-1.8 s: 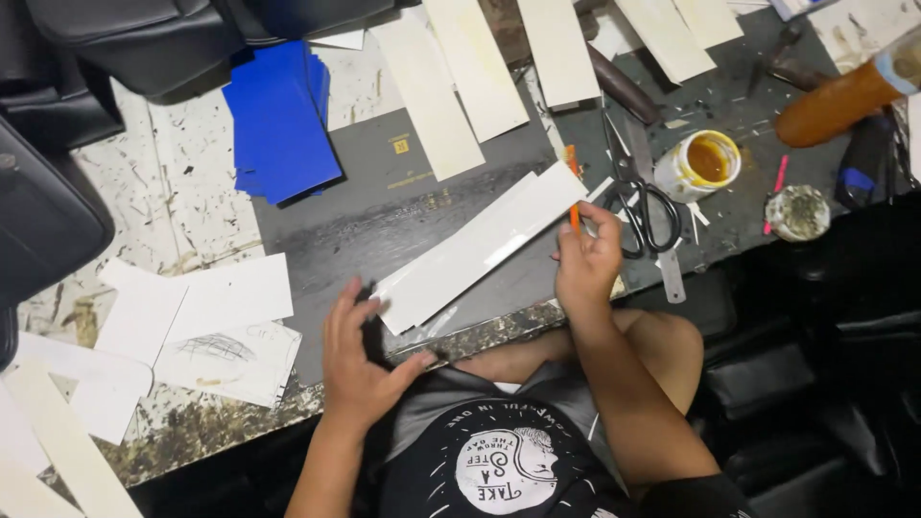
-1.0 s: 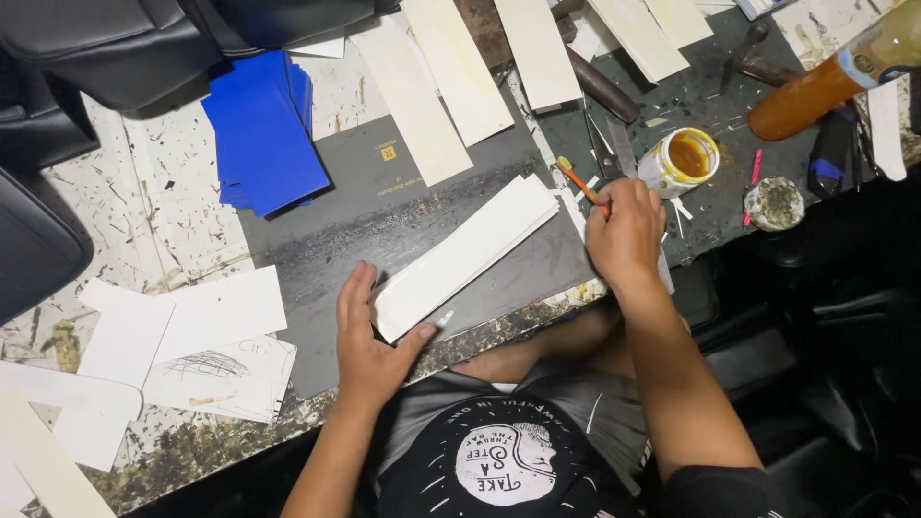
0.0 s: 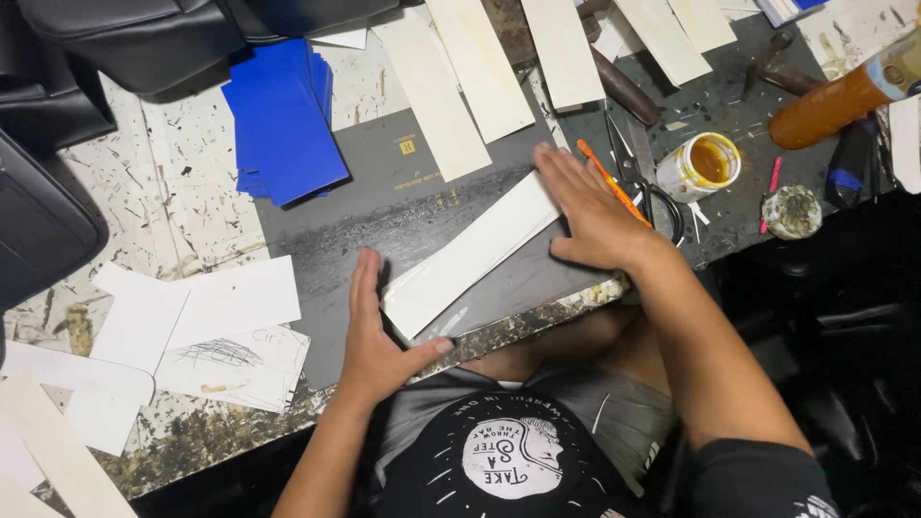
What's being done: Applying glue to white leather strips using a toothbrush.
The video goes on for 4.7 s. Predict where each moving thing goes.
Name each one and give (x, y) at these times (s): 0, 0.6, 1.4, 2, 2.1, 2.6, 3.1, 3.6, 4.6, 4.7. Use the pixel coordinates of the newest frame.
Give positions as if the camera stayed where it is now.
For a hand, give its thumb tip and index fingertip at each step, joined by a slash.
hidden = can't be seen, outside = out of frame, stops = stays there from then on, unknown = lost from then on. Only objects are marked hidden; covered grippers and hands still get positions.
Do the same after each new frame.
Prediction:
stack of white leather strips: (476, 253) (476, 254) (485, 245) (485, 245) (485, 245) (485, 245) (491, 250) (495, 253) (499, 242) (499, 243)
orange toothbrush: (613, 183) (613, 183) (613, 183) (613, 183) (613, 183) (613, 183) (631, 168) (675, 176) (561, 175) (559, 184)
left hand: (453, 346)/(372, 252) (440, 330)/(393, 252) (407, 338)/(353, 285) (352, 322)/(343, 300) (351, 323)/(340, 301) (391, 327)/(376, 309) (440, 331)/(405, 291) (438, 333)/(416, 302) stops
right hand: (558, 242)/(539, 152) (546, 231)/(498, 174) (572, 278)/(589, 244) (564, 282)/(584, 261) (568, 281)/(586, 259) (593, 276)/(594, 280) (640, 208)/(658, 177) (682, 218)/(684, 201) (586, 214)/(567, 150) (588, 218)/(568, 150)

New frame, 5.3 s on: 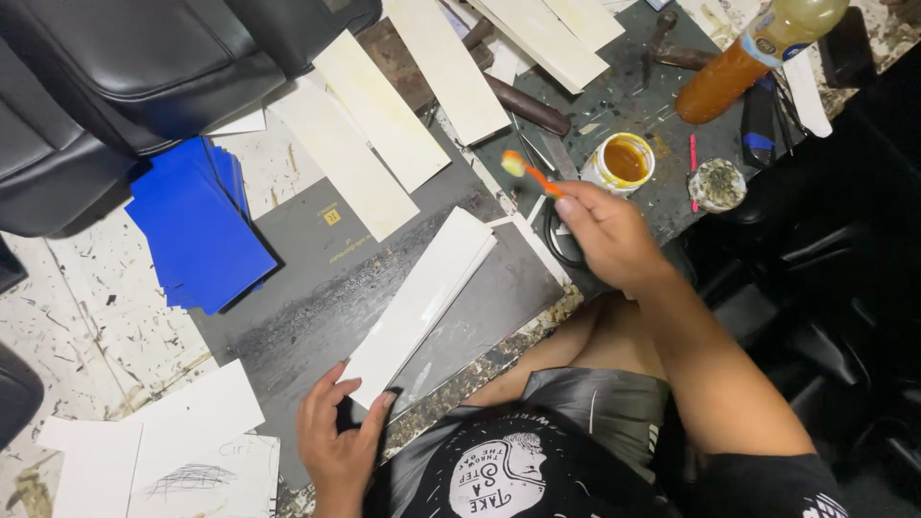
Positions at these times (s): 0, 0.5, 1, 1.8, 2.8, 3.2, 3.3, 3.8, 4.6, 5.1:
orange toothbrush: (548, 186) (494, 236) (455, 246) (656, 161) (681, 172) (665, 205) (627, 232) (459, 342) (486, 253) (519, 248)
left hand: (390, 400)/(359, 389) (387, 403)/(356, 387) (379, 407)/(355, 389) (372, 418)/(361, 391) (384, 422)/(362, 399) (383, 418)/(361, 400) stops
right hand: (566, 209)/(550, 192) (519, 271)/(480, 189) (496, 264)/(434, 202) (682, 177)/(677, 169) (700, 185)/(700, 174) (680, 225)/(679, 217) (657, 249)/(654, 239) (478, 347)/(478, 351) (498, 265)/(495, 264) (530, 264)/(531, 253)

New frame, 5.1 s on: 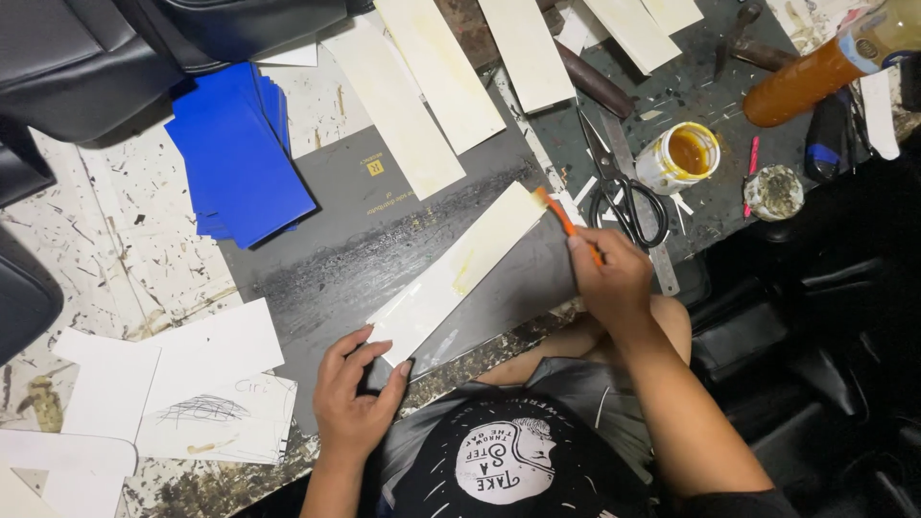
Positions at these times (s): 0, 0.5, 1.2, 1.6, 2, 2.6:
orange toothbrush: (567, 227) (485, 306) (530, 233) (457, 337) (445, 369) (423, 353)
right hand: (577, 246)/(579, 235) (499, 316)/(499, 313) (539, 249)/(540, 242) (478, 340)/(476, 339) (466, 370)/(466, 375) (452, 353)/(439, 340)

